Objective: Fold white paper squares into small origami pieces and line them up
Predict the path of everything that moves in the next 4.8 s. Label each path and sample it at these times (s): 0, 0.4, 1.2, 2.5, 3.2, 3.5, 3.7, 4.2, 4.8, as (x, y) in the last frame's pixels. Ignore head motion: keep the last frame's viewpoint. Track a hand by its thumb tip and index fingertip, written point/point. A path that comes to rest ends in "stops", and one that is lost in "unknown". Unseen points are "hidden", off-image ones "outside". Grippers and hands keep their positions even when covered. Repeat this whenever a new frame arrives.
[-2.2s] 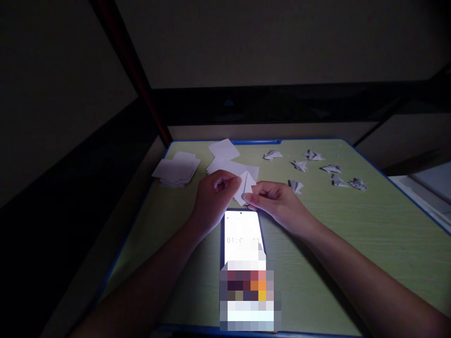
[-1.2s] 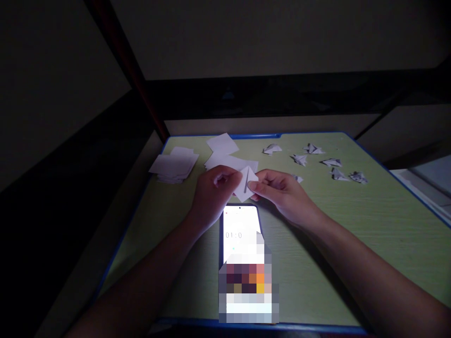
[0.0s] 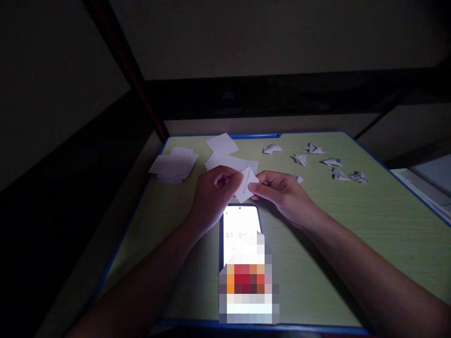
partly folded white paper square: (246, 185) (245, 183) (241, 182) (247, 185) (249, 187) (250, 187) (252, 189) (252, 193) (249, 186)
left hand: (242, 178)/(240, 182) (241, 177)/(239, 181) (238, 174)/(236, 178) (244, 178)/(241, 183) (245, 180)/(244, 185) (245, 182)/(245, 187) (246, 183)/(245, 188) (248, 185)/(246, 190) (252, 190)/(248, 198)
right hand: (249, 186)/(255, 193) (248, 187)/(252, 192) (246, 187)/(251, 195) (248, 188)/(256, 194) (251, 182)/(254, 187) (253, 182)/(255, 187) (253, 179)/(255, 185) (255, 178)/(256, 183) (258, 177)/(259, 180)

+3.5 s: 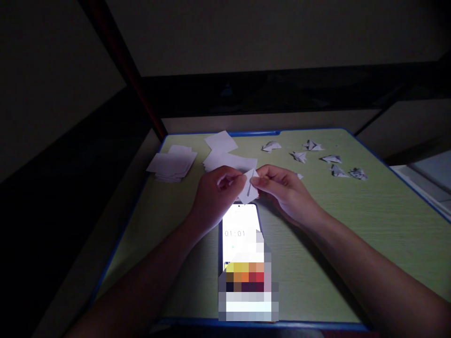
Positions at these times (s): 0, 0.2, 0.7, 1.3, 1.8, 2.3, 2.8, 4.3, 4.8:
left hand: (244, 181)/(243, 186) (245, 182)/(244, 187) (247, 184)/(245, 189) (251, 189)/(247, 197) (250, 187)/(248, 188) (247, 185)/(246, 187) (252, 190)/(249, 191) (249, 185)/(247, 189) (247, 182)/(246, 184)
right hand: (251, 181)/(254, 187) (252, 178)/(254, 184) (254, 177)/(255, 182) (257, 176)/(258, 180) (255, 176)/(258, 180) (257, 176)/(257, 178) (255, 179)/(257, 181) (252, 178)/(253, 181) (250, 180)/(252, 187)

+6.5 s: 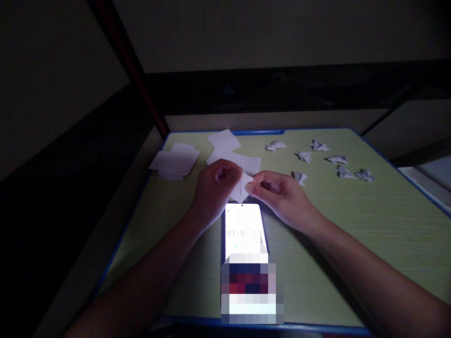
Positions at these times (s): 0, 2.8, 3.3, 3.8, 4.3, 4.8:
partly folded white paper square: (241, 188) (251, 184) (246, 185) stops
right hand: (244, 186)/(250, 192) (256, 176)/(259, 170) (253, 177)/(252, 172) (251, 178)/(249, 174) (252, 178)/(253, 179) (250, 182)/(253, 183)

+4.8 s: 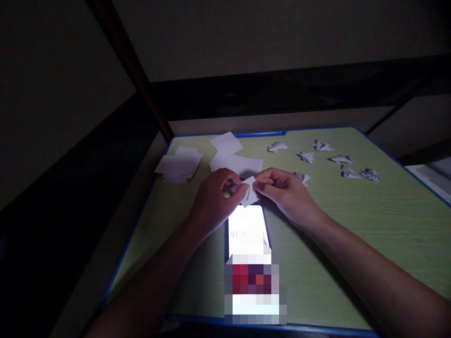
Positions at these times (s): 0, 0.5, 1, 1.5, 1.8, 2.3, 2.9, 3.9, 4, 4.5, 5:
partly folded white paper square: (249, 191) (249, 190) (248, 190) (248, 189) (249, 190) (249, 191) (252, 189) (254, 187) (255, 189) (257, 191) (258, 194)
left hand: (243, 187)/(239, 187) (240, 188)/(233, 190) (236, 189)/(230, 193) (241, 189)/(231, 192) (241, 188)/(236, 191) (245, 187)/(245, 189) (244, 186)/(249, 184) (245, 187)/(253, 180) (246, 188)/(254, 181) (248, 191)/(259, 181) (251, 193)/(261, 183)
right hand: (252, 185)/(255, 185) (253, 184)/(256, 186) (254, 182)/(257, 184) (253, 182)/(257, 183) (252, 183)/(257, 183) (252, 184)/(257, 186) (251, 184)/(257, 191) (258, 185)/(257, 194) (259, 186)/(258, 195) (260, 183)/(260, 193) (262, 183)/(263, 195)

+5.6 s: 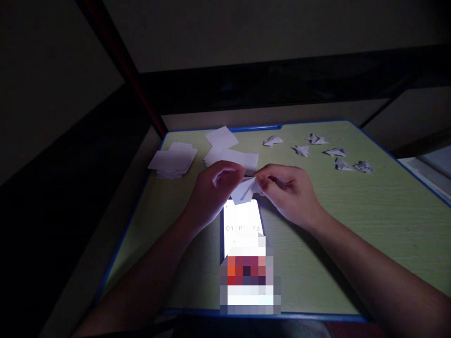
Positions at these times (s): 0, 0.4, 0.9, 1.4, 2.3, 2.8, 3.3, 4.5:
left hand: (243, 174)/(246, 177) (249, 185)/(251, 182) (249, 185)/(249, 182) (247, 184)/(243, 183) (250, 186)/(243, 186) (250, 183)/(248, 184) (249, 186)/(247, 185) (246, 184)/(243, 186)
right hand: (259, 183)/(257, 194) (258, 182)/(257, 193) (255, 179)/(255, 186) (254, 180)/(251, 184) (254, 180)/(253, 182) (254, 177)/(253, 180) (253, 180)/(254, 182) (251, 179)/(250, 182)

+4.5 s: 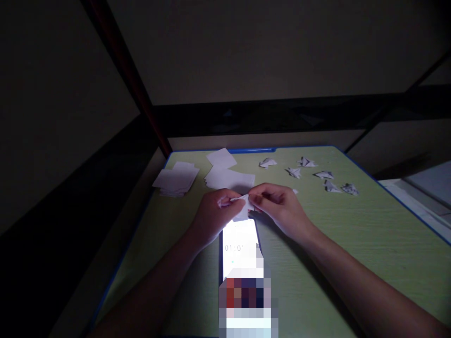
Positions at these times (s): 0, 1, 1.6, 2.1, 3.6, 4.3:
partly folded white paper square: (243, 207) (249, 206) (248, 205) (247, 198) (247, 208) (246, 207)
left hand: (244, 204)/(242, 205) (249, 204)/(246, 206) (249, 205)/(244, 208) (233, 198)/(228, 215) (248, 207)/(243, 212) (246, 207)/(239, 214)
right hand: (249, 199)/(248, 201) (253, 195)/(256, 198) (252, 194)/(256, 199) (255, 188)/(257, 192) (248, 198)/(249, 202) (244, 201)/(247, 207)

